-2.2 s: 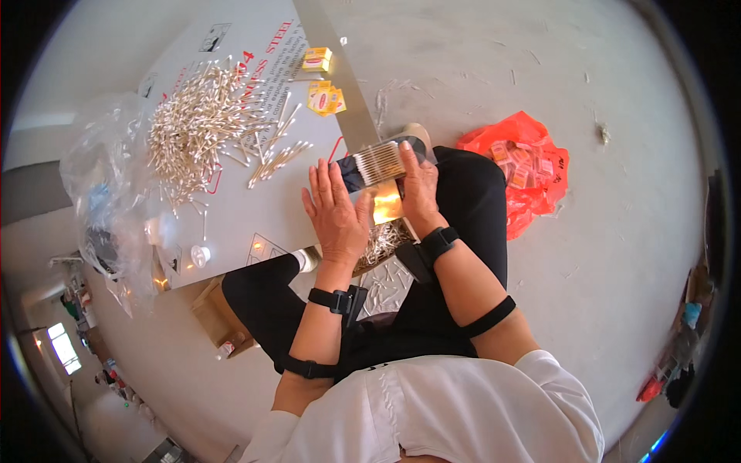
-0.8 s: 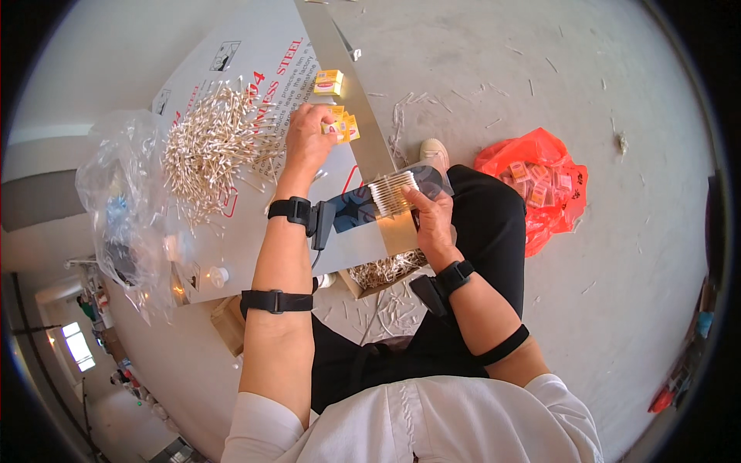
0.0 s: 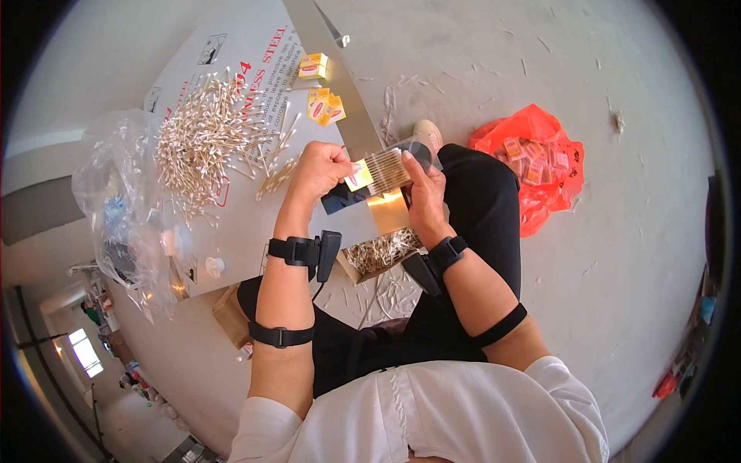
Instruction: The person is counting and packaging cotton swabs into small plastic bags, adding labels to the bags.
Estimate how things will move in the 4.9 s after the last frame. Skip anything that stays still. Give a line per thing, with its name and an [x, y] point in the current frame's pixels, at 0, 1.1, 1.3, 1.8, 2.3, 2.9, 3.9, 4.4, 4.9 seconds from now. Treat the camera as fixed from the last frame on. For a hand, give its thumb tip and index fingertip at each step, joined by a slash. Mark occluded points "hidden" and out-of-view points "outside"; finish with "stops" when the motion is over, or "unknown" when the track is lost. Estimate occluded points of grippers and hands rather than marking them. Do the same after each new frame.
yellow paper label: [359, 175] [376, 174] stops
bunch of cotton swabs: [276, 179] [276, 179] [276, 179] [276, 179] [292, 164] [321, 210] [305, 198] [310, 200] [300, 196]
left hand: [358, 167]/[350, 171] [364, 166]/[360, 170] [362, 166]/[360, 170] [353, 169]/[347, 172] [303, 167]/[289, 157] [343, 215]/[312, 190] [335, 209]/[298, 186] [343, 208]/[294, 186] [299, 194]/[293, 193]
right hand: [405, 155]/[398, 157] [400, 156]/[393, 159] [403, 155]/[395, 159] [411, 154]/[404, 156] [408, 182]/[418, 166] [345, 208]/[341, 190] [322, 189]/[327, 182] [329, 201]/[335, 194] [330, 202]/[337, 195]

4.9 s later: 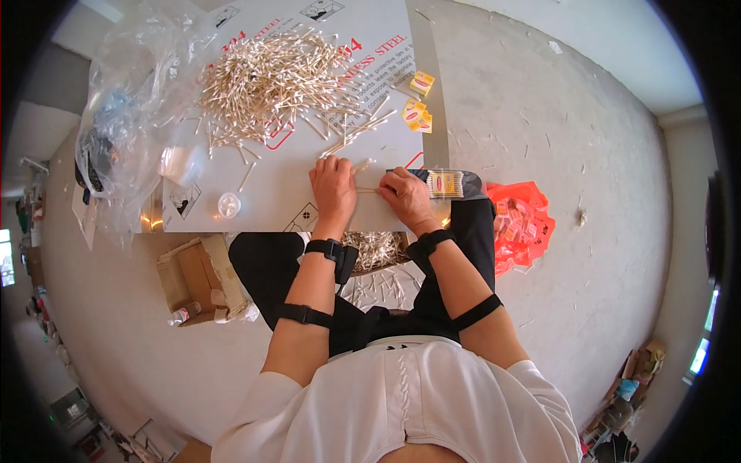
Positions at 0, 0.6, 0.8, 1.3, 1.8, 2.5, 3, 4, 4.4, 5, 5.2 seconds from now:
bunch of cotton swabs: [362, 174] [376, 180] [369, 183] [370, 181] [376, 184] [367, 191] [373, 187] [379, 177] [375, 185] [380, 190] [380, 190]
left hand: [351, 173]/[349, 169] [379, 210]/[365, 173] [373, 194]/[355, 163] [354, 175]/[340, 154] [373, 195]/[364, 169] [335, 160]/[332, 150] [351, 157]/[343, 153] [375, 184]/[362, 157] [379, 204]/[363, 172] [383, 207]/[371, 172] [384, 206]/[372, 172]
right hand: [378, 190]/[387, 188] [400, 186]/[397, 174] [398, 181]/[398, 166] [393, 162]/[386, 151] [400, 172]/[395, 162] [394, 181]/[396, 167] [398, 178]/[400, 165] [399, 176]/[400, 165] [396, 164]/[401, 156] [384, 169]/[382, 165] [392, 150]/[388, 145]

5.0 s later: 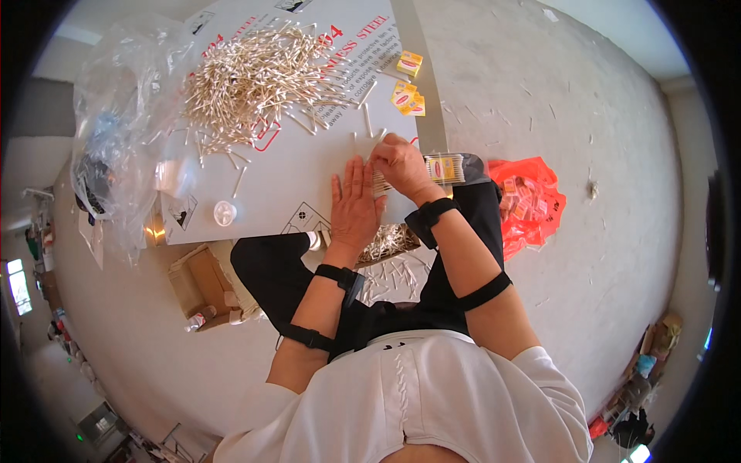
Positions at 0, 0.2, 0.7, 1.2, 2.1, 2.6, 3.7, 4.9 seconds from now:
left hand: [382, 198]/[366, 163] [383, 197]/[366, 163] [384, 200]/[367, 169] [381, 203]/[367, 170] [383, 191]/[368, 153] [360, 159]/[342, 136] [363, 172]/[364, 166] [391, 220]/[382, 176]
right hand: [379, 158]/[376, 154] [386, 137]/[381, 133] [346, 153]/[340, 151] [340, 138]/[342, 138] [404, 161]/[402, 144] [394, 153]/[390, 138] [407, 164]/[404, 156] [410, 163]/[405, 156]

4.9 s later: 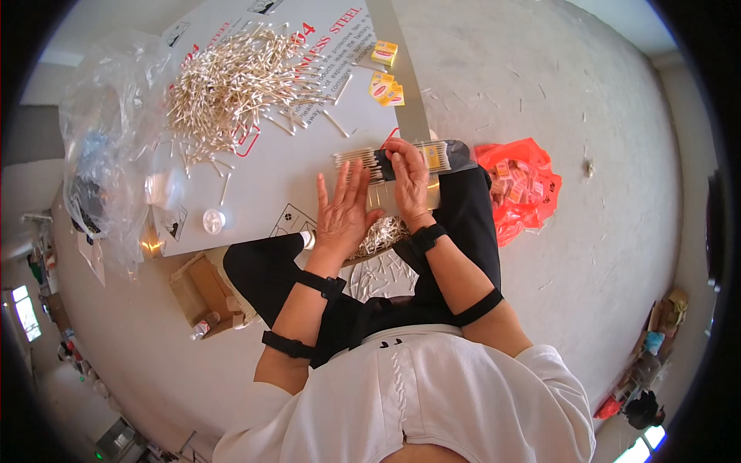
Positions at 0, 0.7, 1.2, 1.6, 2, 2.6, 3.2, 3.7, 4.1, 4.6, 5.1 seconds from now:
right hand: [393, 154]/[388, 147] [386, 174]/[385, 171] [385, 173]/[388, 171] [384, 171]/[387, 170] [388, 175]/[387, 171] [385, 155]/[382, 148] [379, 141]/[373, 133] [377, 142]/[373, 134] [386, 155]/[382, 137] [390, 152]/[389, 132] [386, 146]/[381, 130]

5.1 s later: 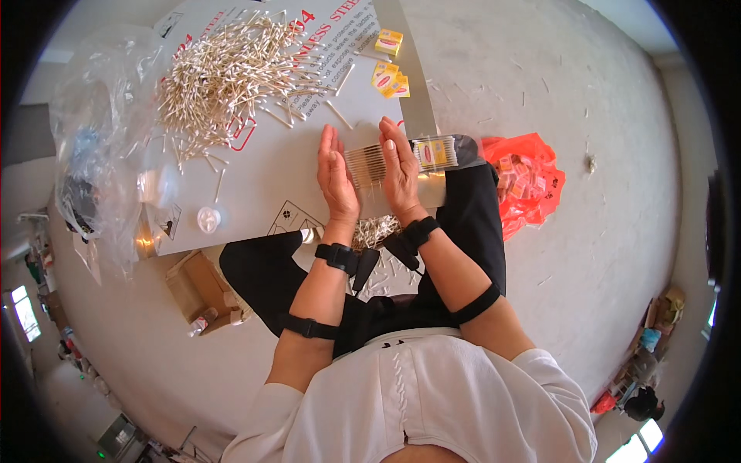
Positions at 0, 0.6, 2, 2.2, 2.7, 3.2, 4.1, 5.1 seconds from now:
left hand: [330, 151]/[328, 127] [382, 188]/[353, 146] [386, 186]/[357, 146] [385, 187]/[357, 146] [386, 186]/[358, 144] [378, 181]/[357, 146] stops
right hand: [389, 141]/[383, 123] [403, 159]/[398, 148] [395, 171]/[393, 166] [391, 167]/[390, 160] [395, 167]/[393, 162] [399, 184]/[398, 182] [399, 185]/[397, 184] [393, 169]/[389, 159]

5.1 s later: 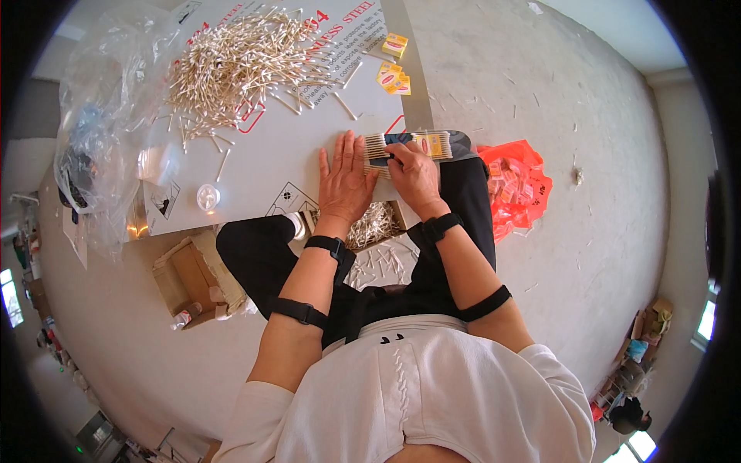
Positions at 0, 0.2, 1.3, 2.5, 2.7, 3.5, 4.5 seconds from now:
right hand: [391, 161]/[388, 151] [391, 161]/[388, 152] [392, 159]/[387, 154] [397, 174]/[396, 174] [396, 175]/[394, 175] [396, 175]/[392, 169] [391, 165]/[387, 151]

